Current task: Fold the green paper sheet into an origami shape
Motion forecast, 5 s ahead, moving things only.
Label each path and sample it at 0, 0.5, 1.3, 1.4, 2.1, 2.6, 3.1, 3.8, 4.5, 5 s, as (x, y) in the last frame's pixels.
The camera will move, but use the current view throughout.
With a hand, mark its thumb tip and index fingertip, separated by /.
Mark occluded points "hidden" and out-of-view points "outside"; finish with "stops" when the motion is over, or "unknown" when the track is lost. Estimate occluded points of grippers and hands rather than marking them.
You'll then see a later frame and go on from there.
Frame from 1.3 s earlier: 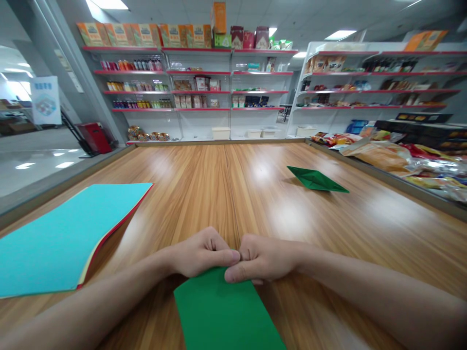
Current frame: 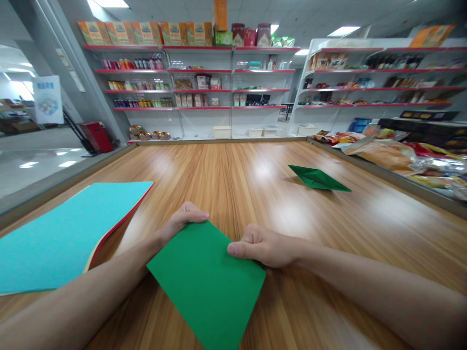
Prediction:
folded rectangular green paper sheet: (209, 279) (208, 272) (218, 206) (218, 205) (224, 214) (224, 215) (222, 213) (223, 216) (225, 219) (225, 223)
left hand: (208, 215)/(186, 229) (206, 212)/(185, 225) (220, 213)/(226, 211) (223, 221)/(229, 223) (225, 230)/(227, 238) (223, 228)/(226, 238) (221, 226)/(224, 234) (224, 227)/(225, 233) (224, 233)/(227, 236) (224, 236)/(226, 234)
right hand: (230, 249)/(263, 267) (241, 232)/(261, 263) (235, 228)/(252, 252) (235, 225)/(253, 249) (236, 236)/(253, 255) (236, 252)/(259, 260) (244, 256)/(258, 263) (244, 241)/(254, 256) (247, 230)/(255, 249) (248, 230)/(256, 248)

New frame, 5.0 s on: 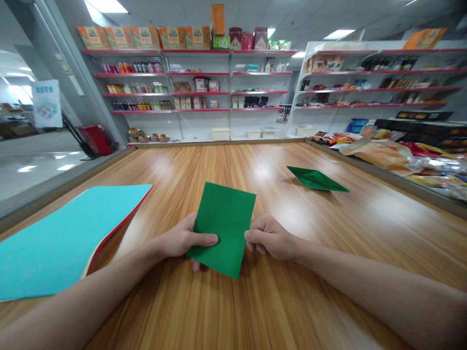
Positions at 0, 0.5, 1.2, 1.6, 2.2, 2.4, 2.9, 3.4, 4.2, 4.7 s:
folded rectangular green paper sheet: (222, 228) (222, 232) (214, 246) (213, 249) (212, 248) (212, 248) (210, 249) (211, 248) stops
left hand: (220, 242)/(223, 240) (217, 231)/(223, 229) (214, 230)/(219, 231) (213, 231)/(218, 234) (213, 231)/(218, 233) (213, 230)/(218, 233) (211, 230)/(216, 233) (213, 230)/(217, 232) (215, 229)/(220, 231) (214, 227)/(220, 228)
right hand: (244, 236)/(253, 254) (245, 233)/(254, 250) (243, 237)/(251, 256) (244, 236)/(253, 256) (246, 226)/(252, 241) (247, 222)/(251, 239) (249, 217)/(257, 237) (244, 225)/(252, 240) (246, 225)/(252, 239) (245, 227)/(251, 245)

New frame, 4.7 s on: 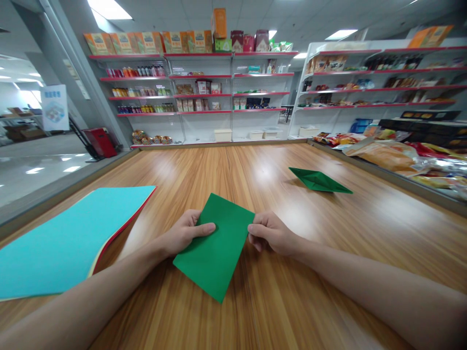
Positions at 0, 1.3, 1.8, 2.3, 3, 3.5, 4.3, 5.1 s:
folded rectangular green paper sheet: (216, 246) (219, 246) (221, 244) (223, 238) (223, 227) (221, 223) (223, 224) (221, 217)
left hand: (217, 227)/(222, 228) (219, 227)/(224, 228) (221, 227)/(225, 229) (222, 223)/(223, 227) (219, 215)/(219, 220) (217, 211)/(219, 213) (218, 213)/(218, 218) (215, 208)/(217, 212)
right hand: (247, 228)/(252, 245) (246, 247)/(251, 262) (246, 251)/(255, 265) (245, 248)/(254, 262) (247, 244)/(253, 254) (248, 246)/(259, 258) (248, 242)/(255, 256) (248, 248)/(255, 261)

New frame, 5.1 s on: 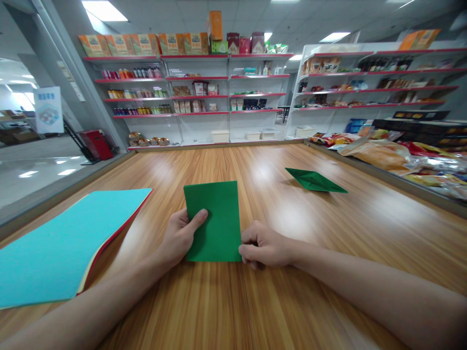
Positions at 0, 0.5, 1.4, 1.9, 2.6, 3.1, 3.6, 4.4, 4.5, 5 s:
folded rectangular green paper sheet: (214, 222) (211, 219) (215, 224) (218, 237) (218, 241) (216, 250) stops
left hand: (207, 212)/(210, 216) (205, 211)/(208, 214) (209, 214)/(212, 218) (213, 222)/(216, 228) (216, 228)/(218, 231) (216, 232)/(220, 235) stops
right hand: (241, 253)/(248, 266) (242, 255)/(252, 266) (242, 251)/(249, 262) (245, 250)/(250, 261) (244, 244)/(251, 258) (247, 237)/(251, 253) (249, 228)/(254, 244) (250, 220)/(253, 237) (249, 219)/(253, 236) (250, 214)/(252, 234)

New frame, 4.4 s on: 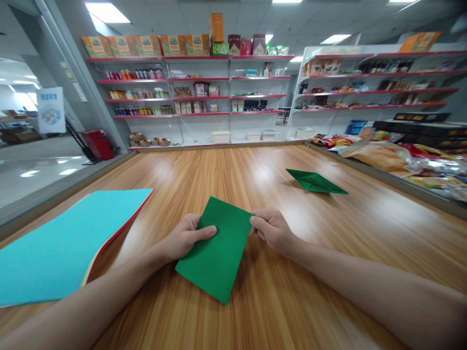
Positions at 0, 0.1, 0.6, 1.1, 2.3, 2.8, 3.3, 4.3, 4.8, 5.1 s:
folded rectangular green paper sheet: (217, 248) (217, 246) (217, 246) (220, 259) (240, 290) (218, 286) (210, 270) (221, 208) (219, 206) (223, 210)
left hand: (218, 231)/(221, 234) (218, 230)/(221, 233) (218, 230)/(221, 233) (219, 233)/(221, 244) (231, 235)/(212, 250) (209, 224)/(185, 236) unknown
right hand: (251, 219)/(254, 235) (250, 218)/(254, 234) (251, 213)/(253, 233) (246, 216)/(257, 237) (232, 241)/(251, 249) (234, 245)/(257, 251) (247, 237)/(261, 249) (232, 244)/(244, 257) (235, 236)/(246, 249) (238, 236)/(247, 250)

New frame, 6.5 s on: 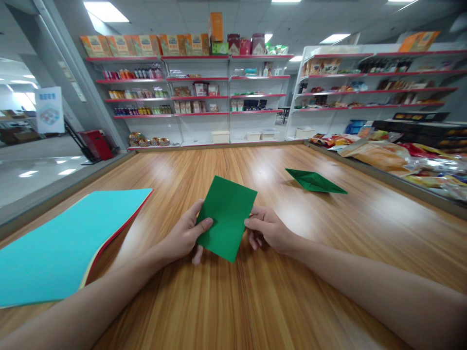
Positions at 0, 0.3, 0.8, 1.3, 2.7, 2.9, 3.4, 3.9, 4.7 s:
folded rectangular green paper sheet: (225, 217) (226, 217) (226, 222) (227, 223) (221, 273) (221, 272) (221, 277) stops
left hand: (215, 219)/(216, 211) (215, 220)/(216, 212) (216, 222)/(217, 214) (216, 223)/(218, 214) (217, 236)/(221, 245) (218, 236)/(222, 245) (220, 238)/(222, 249) (221, 236)/(221, 246) (219, 235)/(217, 247)
right hand: (243, 223)/(240, 223) (244, 220)/(241, 223) (250, 212)/(250, 227) (255, 207)/(254, 227) (247, 226)/(257, 244) (247, 226)/(257, 245) (239, 228)/(254, 249) (243, 223)/(255, 250) (249, 234)/(254, 247)

